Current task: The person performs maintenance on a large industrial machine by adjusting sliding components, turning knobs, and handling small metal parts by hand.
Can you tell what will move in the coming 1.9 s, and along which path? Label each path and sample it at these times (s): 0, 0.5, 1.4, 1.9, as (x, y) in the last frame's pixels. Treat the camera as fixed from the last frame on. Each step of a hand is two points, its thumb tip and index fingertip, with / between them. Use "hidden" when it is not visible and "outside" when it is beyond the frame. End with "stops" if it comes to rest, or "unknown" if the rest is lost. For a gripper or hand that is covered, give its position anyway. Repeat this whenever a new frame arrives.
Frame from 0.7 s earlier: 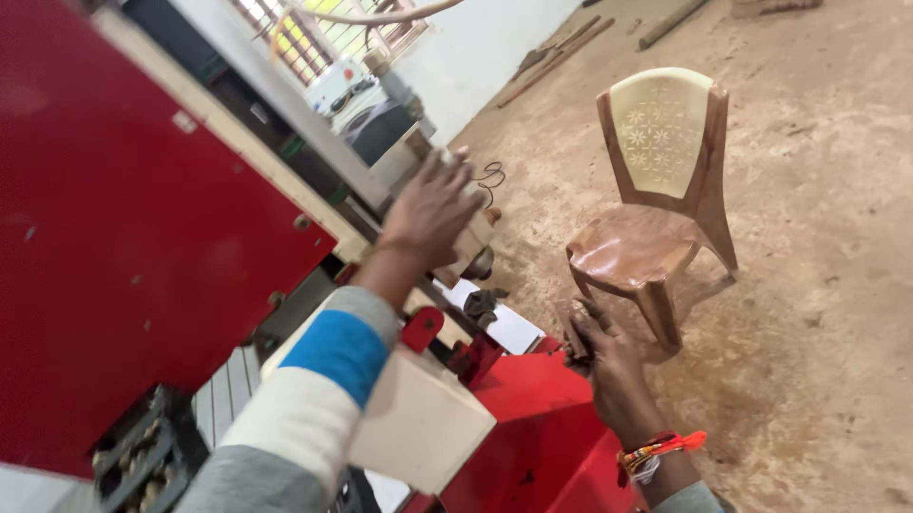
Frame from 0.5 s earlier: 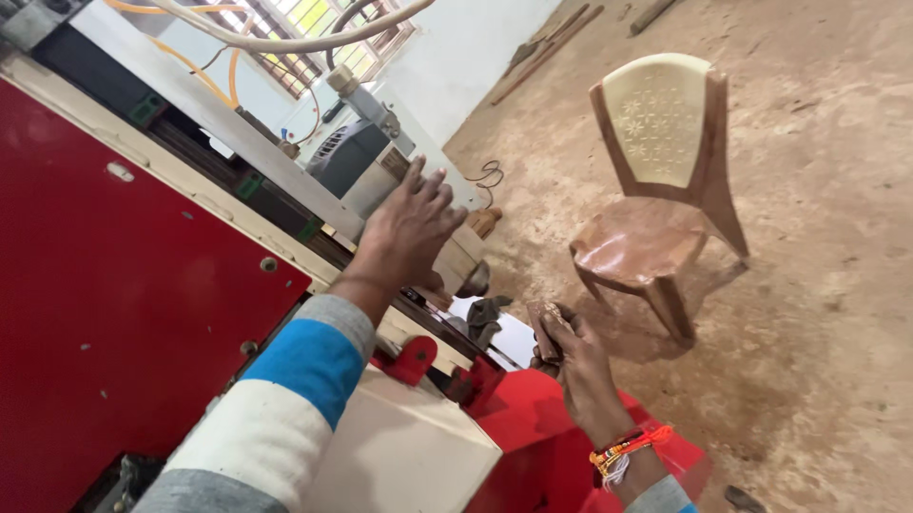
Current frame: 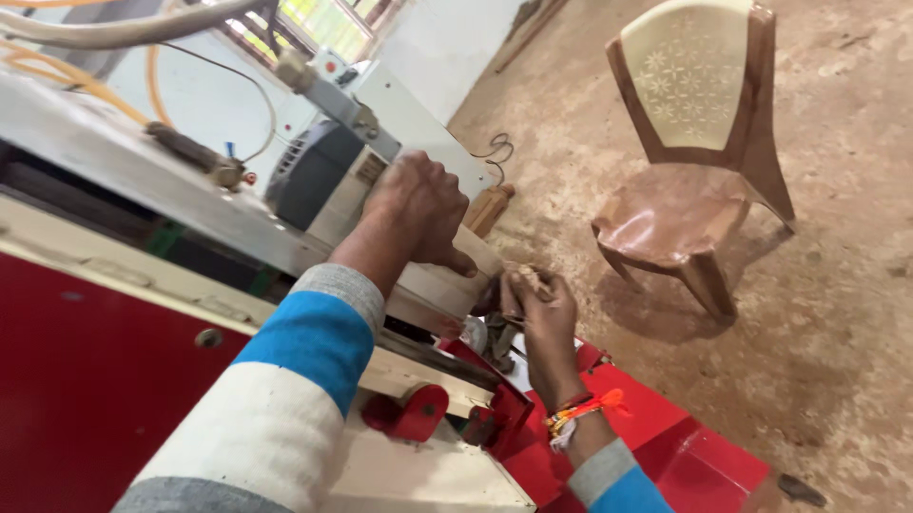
left hand: (469, 285)/(428, 221) (490, 277)/(442, 205) (500, 272)/(456, 205) (498, 263)/(456, 200)

